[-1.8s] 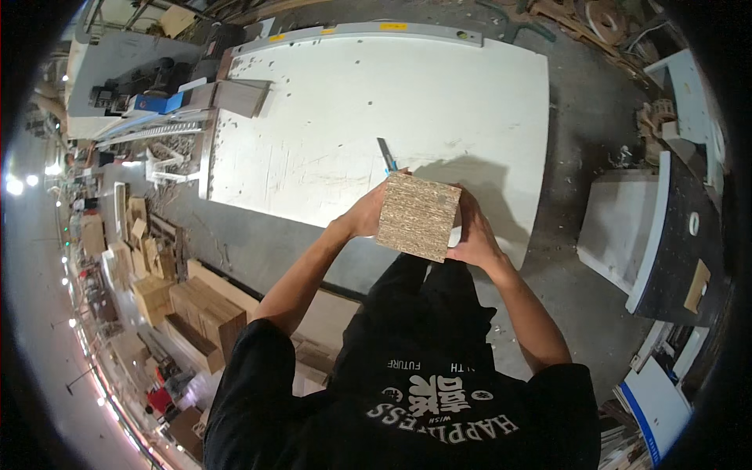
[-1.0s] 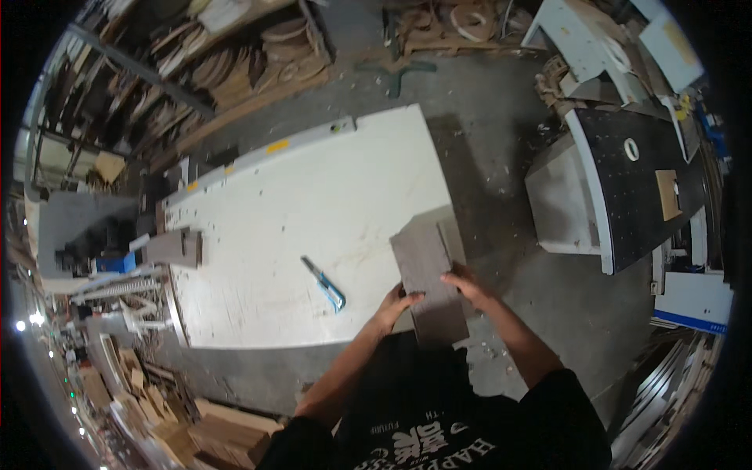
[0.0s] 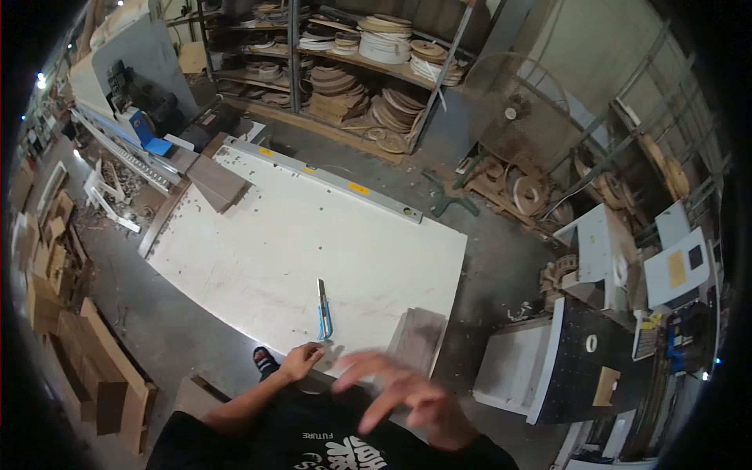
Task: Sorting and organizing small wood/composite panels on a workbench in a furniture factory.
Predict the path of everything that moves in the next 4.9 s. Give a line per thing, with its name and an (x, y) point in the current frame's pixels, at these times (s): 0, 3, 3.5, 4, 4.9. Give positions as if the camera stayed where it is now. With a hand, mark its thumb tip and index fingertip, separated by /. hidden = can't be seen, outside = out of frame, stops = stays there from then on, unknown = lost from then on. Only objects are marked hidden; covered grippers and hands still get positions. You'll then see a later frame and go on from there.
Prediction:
stack of gray wood-grain panels: (219, 183) (219, 183) (219, 183) (219, 183) (239, 196)
left hand: (324, 353)/(320, 347) (225, 237)/(235, 231) (218, 242)/(228, 234) (211, 237)/(221, 232) (223, 189)/(243, 178)

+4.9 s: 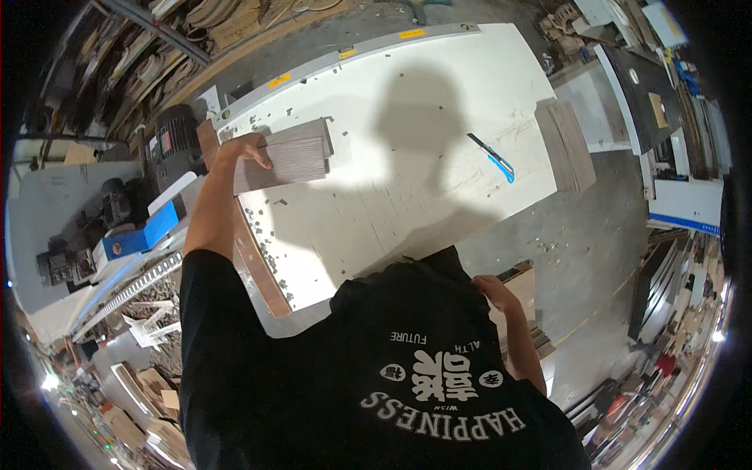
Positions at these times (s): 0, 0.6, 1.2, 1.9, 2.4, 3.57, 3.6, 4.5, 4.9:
stack of gray wood-grain panels: (284, 156) (391, 173) (430, 217) (417, 224) (422, 243) (412, 226) stops
left hand: (267, 169)/(263, 141) (385, 185)/(376, 150) (413, 218)/(402, 179) (395, 241)/(391, 204) (392, 188)/(387, 140) (357, 214)/(353, 199) (342, 217)/(340, 194) (275, 218)/(300, 165) (288, 219)/(308, 172)
right hand: (471, 277)/(465, 286) (467, 272)/(473, 267) (441, 244)/(457, 197) (420, 252)/(413, 203) (419, 246)/(410, 233) (411, 234)/(400, 210) (412, 233)/(402, 210) (418, 230)/(409, 208) (420, 230)/(410, 208)

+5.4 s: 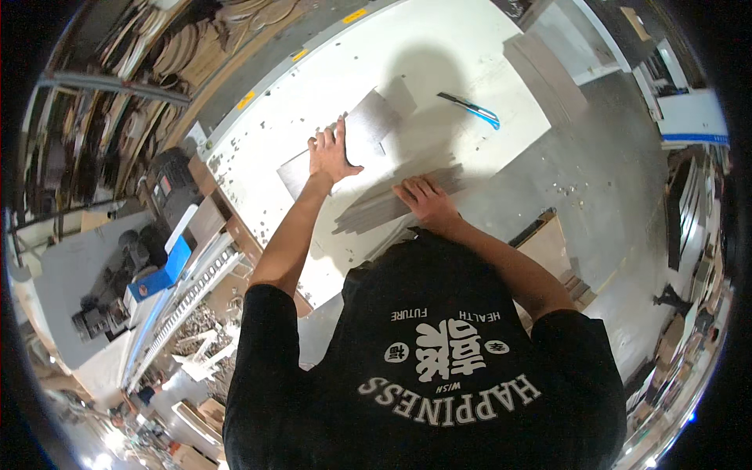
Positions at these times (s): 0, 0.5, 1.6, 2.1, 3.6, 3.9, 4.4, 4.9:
stack of gray wood-grain panels: (397, 202) (396, 191) (393, 185) (392, 183) (394, 190) (403, 189) stops
pair of gray wood-grain panels: (343, 143) (419, 161) hidden hidden hidden hidden hidden hidden
left hand: (358, 172)/(337, 119) (387, 172)/(385, 160) (296, 158)/(275, 126) (319, 147)/(306, 113) (333, 227)/(331, 203) (341, 223)/(337, 201) (338, 225)/(334, 202) (413, 215)/(382, 165)
right hand: (411, 205)/(396, 184) (396, 202)/(376, 188) (388, 187)/(378, 168) (388, 186)/(377, 164) (443, 192)/(448, 142) (488, 147)/(469, 144) (484, 146)/(449, 153) (457, 185)/(457, 144)

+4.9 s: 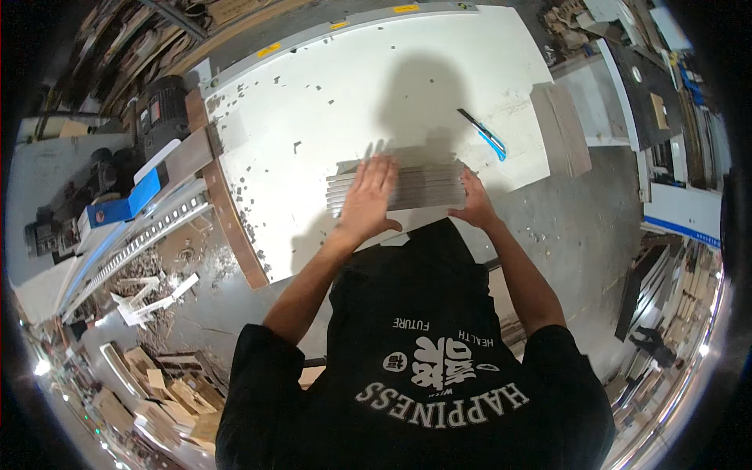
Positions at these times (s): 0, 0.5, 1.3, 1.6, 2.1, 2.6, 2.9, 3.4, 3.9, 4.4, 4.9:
stack of gray wood-grain panels: (397, 189) (392, 195) (398, 241) (407, 242) (385, 256) (393, 248) (389, 248) (390, 257) (396, 259) (392, 254) (385, 253)
blue utility knife: (484, 134) (484, 134) (484, 134) (484, 134) (484, 134) (449, 240) (421, 305) (386, 293) (378, 289) (403, 295) (448, 282)
left hand: (400, 217)/(387, 158) (383, 215)/(381, 174) (413, 235)/(371, 244) (416, 235)/(373, 242) (480, 161)/(467, 173) (471, 182)/(454, 175) (416, 302)/(408, 299) (373, 305)/(357, 281) (371, 293)/(366, 286) (382, 300)/(374, 284) (455, 274)/(423, 286)
right hand: (446, 201)/(459, 164) (440, 204)/(434, 163) (410, 232)/(370, 248) (412, 244)/(369, 259) (402, 240)/(356, 256) (417, 242)/(366, 257) (412, 242)/(361, 257) (411, 245)/(363, 263) (407, 245)/(367, 262) (416, 246)/(361, 262) (408, 248)/(357, 261)

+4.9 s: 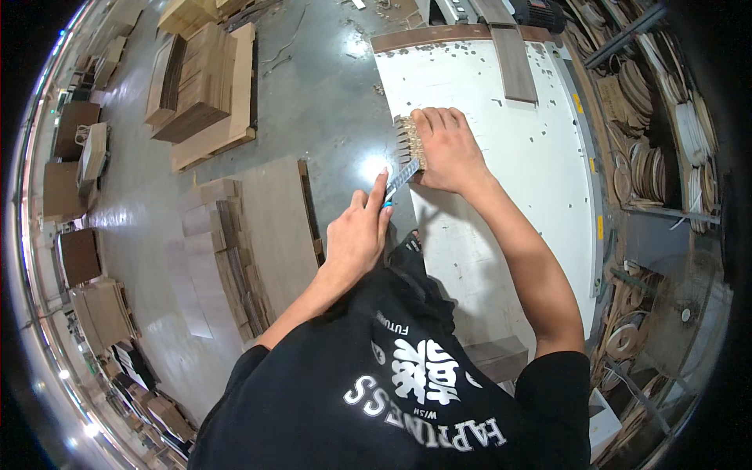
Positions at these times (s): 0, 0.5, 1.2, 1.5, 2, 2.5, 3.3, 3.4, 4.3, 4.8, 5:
stack of gray wood-grain panels: (416, 143) (414, 144) (415, 146) (414, 146) (413, 146) (414, 148) (413, 146) (420, 149) (435, 184) (433, 185) (436, 174)
blue utility knife: (391, 192) (393, 185) (389, 151) (385, 143) (367, 115) (425, 181) (479, 252) (485, 264) stops
left hand: (386, 210)/(379, 174) (388, 204)/(386, 172) (380, 172)/(378, 146) (376, 165)/(375, 140) (361, 125)/(357, 113) (370, 133)/(399, 107) (467, 258)/(477, 238) (436, 238)/(431, 211) (410, 196)/(428, 164) (444, 169)/(427, 181) (464, 153)/(440, 169)
right hand: (414, 169)/(416, 113) (415, 170)/(414, 108) (408, 172)/(403, 100) (407, 174)/(401, 100) (411, 173)/(412, 106) (413, 166)/(415, 113) (416, 164)/(412, 111) (423, 165)/(422, 111) (473, 178)/(521, 161) (445, 203)/(434, 200) (471, 191)/(441, 190)

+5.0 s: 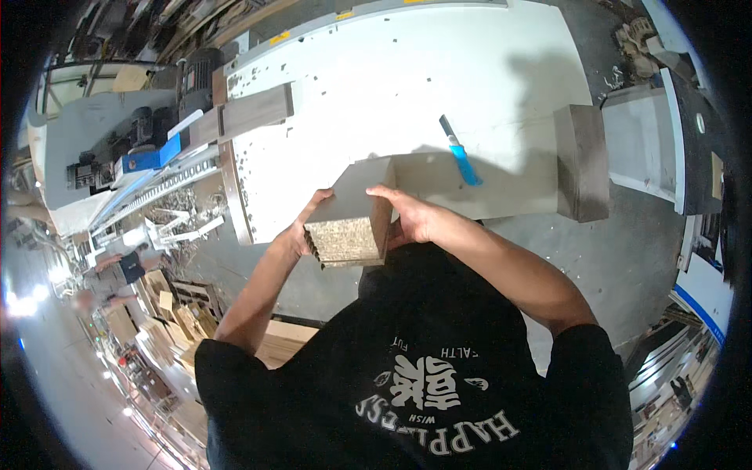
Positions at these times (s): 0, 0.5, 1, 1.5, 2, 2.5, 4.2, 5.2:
stack of gray wood-grain panels: (353, 215) (369, 183) (390, 172) (377, 175) (383, 179) (390, 158) (343, 175) (337, 176)
blue utility knife: (459, 152) (459, 152) (459, 152) (459, 152) (459, 152) (459, 152) (491, 183) (356, 248)
left hand: (329, 187)/(352, 203) (322, 163)/(339, 169) (341, 168)/(360, 156) (358, 209)/(353, 157) (375, 202)/(362, 167) (375, 194)/(361, 151) (466, 181)/(455, 178) (361, 260)/(357, 240)
right hand: (365, 187)/(373, 203) (393, 138)/(371, 149) (413, 168)/(404, 159) (418, 153)/(396, 145) (379, 202)/(397, 157) (391, 191)/(393, 160) (342, 202)/(335, 145) (335, 205)/(330, 144)

